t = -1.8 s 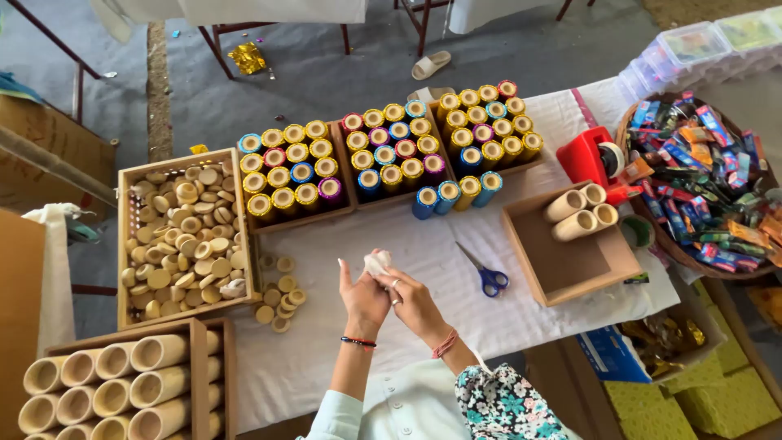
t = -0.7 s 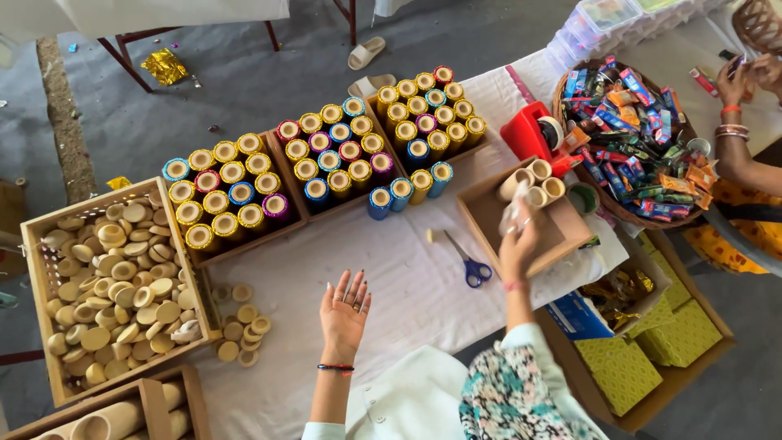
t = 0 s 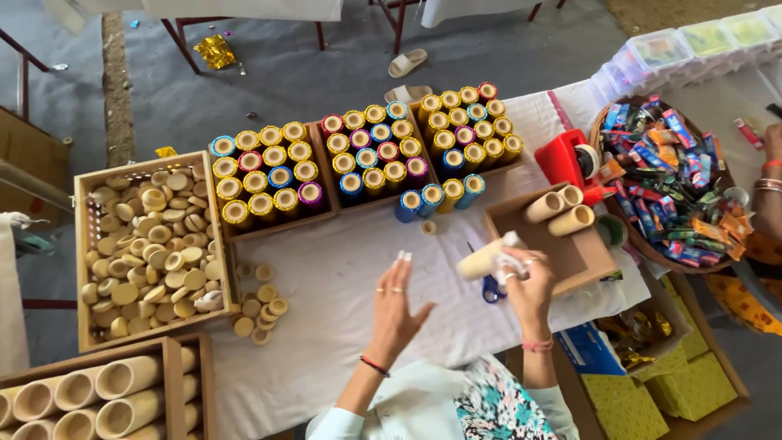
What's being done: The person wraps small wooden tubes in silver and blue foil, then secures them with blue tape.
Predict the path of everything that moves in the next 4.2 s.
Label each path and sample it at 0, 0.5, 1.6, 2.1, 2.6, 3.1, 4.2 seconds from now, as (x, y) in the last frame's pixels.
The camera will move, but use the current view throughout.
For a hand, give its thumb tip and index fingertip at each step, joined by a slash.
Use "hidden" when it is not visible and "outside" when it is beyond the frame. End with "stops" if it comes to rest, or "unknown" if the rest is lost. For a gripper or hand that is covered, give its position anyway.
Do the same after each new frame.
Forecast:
white wiping cloth: (513, 260) (413, 272) (370, 310) (378, 299) (382, 267) (365, 315) (366, 321)
plain wooden tube: (484, 259) (383, 290) (353, 265) (372, 266) (388, 261) (354, 303) (362, 314)
left hand: (432, 303)/(406, 258) (365, 298)/(387, 313) (352, 284)/(338, 259) (348, 282)/(351, 261) (370, 282)/(376, 278) (343, 270)/(327, 260) (359, 290)/(347, 267)
right hand: (506, 269)/(506, 251) (413, 274)/(407, 258) (383, 297)/(373, 263) (380, 289)/(390, 253) (399, 255)/(391, 247) (358, 328)/(364, 292) (363, 347)/(372, 312)

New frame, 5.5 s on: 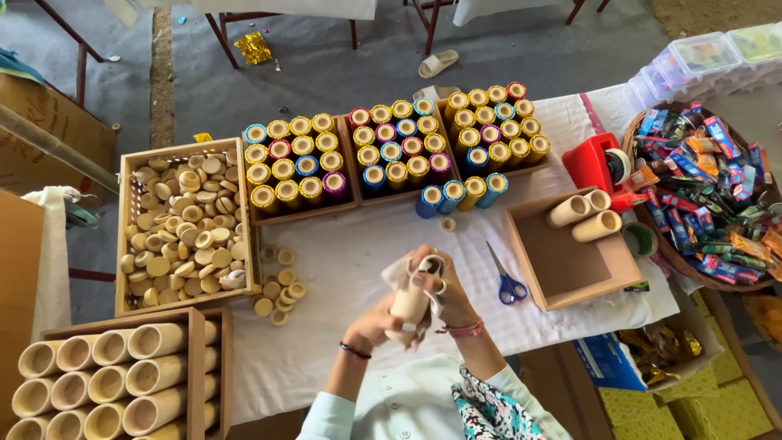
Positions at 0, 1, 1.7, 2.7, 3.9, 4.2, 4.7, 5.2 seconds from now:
white wiping cloth: (413, 271) (408, 261) (425, 250) (418, 254) (419, 300) (422, 269) (417, 289) (419, 254)
plain wooden tube: (409, 308) (405, 281) (405, 280) (409, 257) (404, 282) (393, 270) (405, 326) (412, 276)
left hand: (409, 326)/(423, 312) (420, 304)/(390, 271) (393, 276)/(417, 278) (410, 273)/(384, 242) (419, 287)/(405, 263) (402, 280)/(368, 255) (407, 328)/(429, 321) (408, 283)/(379, 246)
right hand: (416, 279)/(416, 270) (405, 266)/(413, 253) (425, 246)/(427, 231) (434, 242)/(417, 238) (417, 278)/(405, 274) (436, 266)/(424, 254) (421, 297)/(419, 282) (417, 253)/(420, 250)

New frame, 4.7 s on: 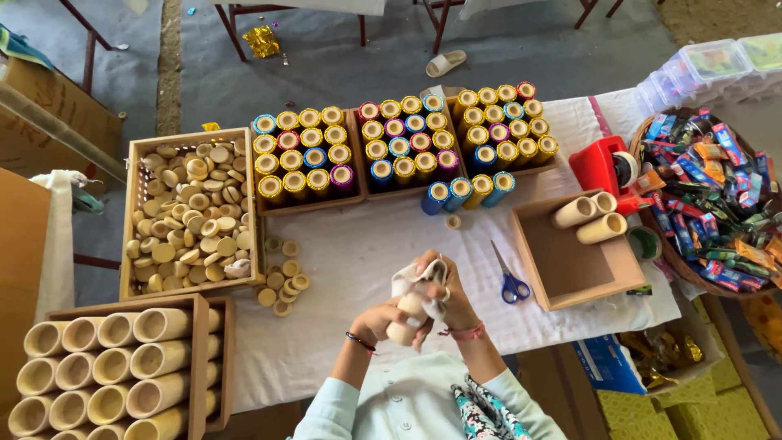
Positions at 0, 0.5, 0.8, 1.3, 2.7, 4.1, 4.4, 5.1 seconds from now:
white wiping cloth: (422, 281) (423, 248) (438, 242) (421, 256) (429, 272) (519, 336) (502, 310) (259, 332)
plain wooden tube: (408, 318) (416, 269) (428, 275) (430, 260) (397, 260) (479, 246) (471, 255) (471, 255)
left hand: (409, 320)/(430, 314) (410, 276)/(383, 238) (434, 307)/(408, 250) (411, 267)/(383, 245) (414, 266)/(388, 244) (498, 256)/(487, 231) (494, 306)/(467, 285) (261, 354)/(250, 356)
right hand: (425, 289)/(423, 274) (421, 246)/(424, 243) (437, 249)/(433, 234) (453, 249)/(422, 248) (438, 267)/(423, 263) (525, 322)/(514, 323) (514, 298)/(507, 296) (446, 345)/(438, 333)

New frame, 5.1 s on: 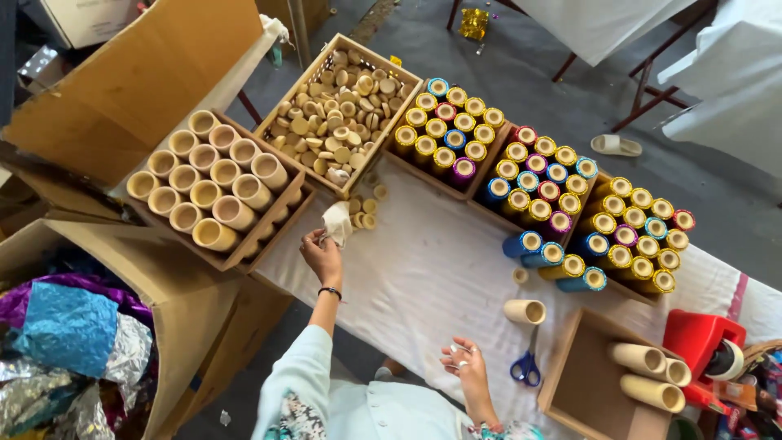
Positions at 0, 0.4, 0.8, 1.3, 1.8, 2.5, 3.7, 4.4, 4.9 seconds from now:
white wiping cloth: (337, 222) (333, 200) (328, 189) hidden hidden hidden hidden hidden hidden
blue and silver foil sheet: (83, 332) (83, 332) (83, 332) (83, 332) (83, 332) (128, 348) (114, 374) (243, 303) (328, 331)
purple foil sheet: (86, 291) (86, 291) (86, 291) (86, 291) (86, 291) (86, 291) (86, 291) (112, 343) (97, 331)
left hand: (327, 238)/(319, 233) (347, 219)/(337, 201) (337, 196)/(331, 183) (302, 307)/(309, 299) (164, 408)/(170, 387) (145, 363)/(100, 369) (51, 394)/(51, 371) (176, 320)/(160, 299) (285, 337)/(270, 275)
right hand: (456, 352)/(456, 339) (449, 344)/(453, 338) (425, 337)/(436, 326) (393, 335)/(397, 325) (230, 326)/(223, 323) (143, 323)/(142, 307) (189, 374)/(177, 368) (304, 306)/(301, 301) (371, 303)/(368, 299)

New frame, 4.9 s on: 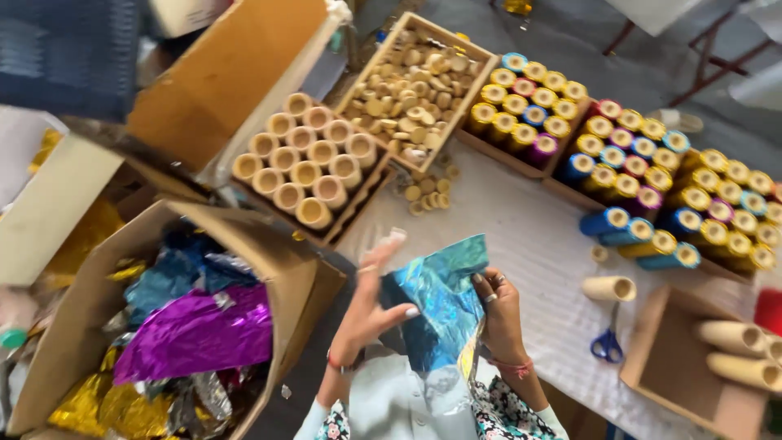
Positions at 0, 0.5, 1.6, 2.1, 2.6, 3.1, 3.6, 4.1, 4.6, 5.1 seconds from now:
blue and silver foil sheet: (440, 306) (512, 300) (488, 267) (494, 266) (498, 267) (503, 266) (501, 260) (502, 261) (492, 265) (471, 267)
left hand: (419, 308)/(395, 248) (470, 261)/(468, 259) (472, 295)/(471, 291) (466, 298)/(468, 293) (474, 292)/(471, 284) (472, 280)/(470, 271) (476, 275)/(473, 273) (481, 278)/(469, 277) (455, 274)/(450, 278) (410, 252)/(405, 257)
right hand: (479, 277)/(475, 273) (570, 288)/(566, 289) (497, 297)/(496, 282) (492, 299)/(499, 280) (499, 292)/(499, 283) (510, 276)/(513, 272) (499, 274)/(504, 263) (502, 275)/(506, 271) (529, 272)/(532, 276) (543, 294)/(545, 299)

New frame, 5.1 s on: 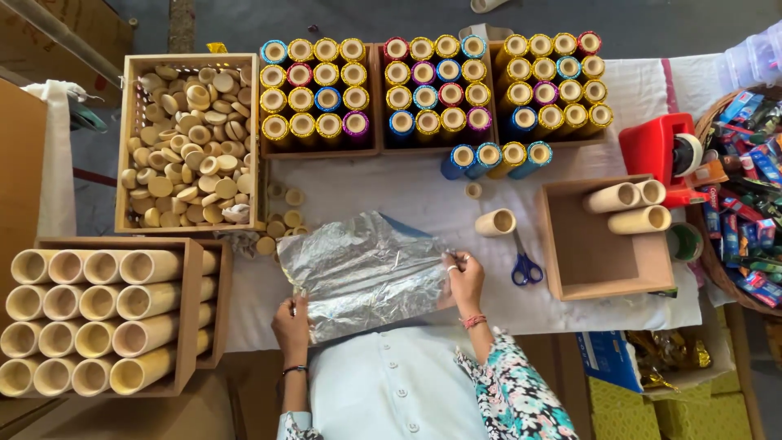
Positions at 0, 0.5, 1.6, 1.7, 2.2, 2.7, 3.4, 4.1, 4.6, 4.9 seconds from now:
blue-handled scissors: (524, 260) (524, 260) (491, 299) (482, 304) (465, 302) (460, 294) (454, 292) (450, 282) stops
left hand: (302, 296)/(301, 302) (427, 281)/(422, 242) (441, 275)/(420, 224) (442, 276)/(421, 223) (443, 275)/(421, 222) (441, 274)/(420, 222) stops
right hand: (446, 256)/(451, 259) (449, 259)/(451, 260) (490, 317)/(494, 314) (479, 323)/(486, 319) (467, 314)/(475, 314) (462, 307)/(467, 307) (456, 309)/(468, 307) (450, 298)/(466, 297) stops

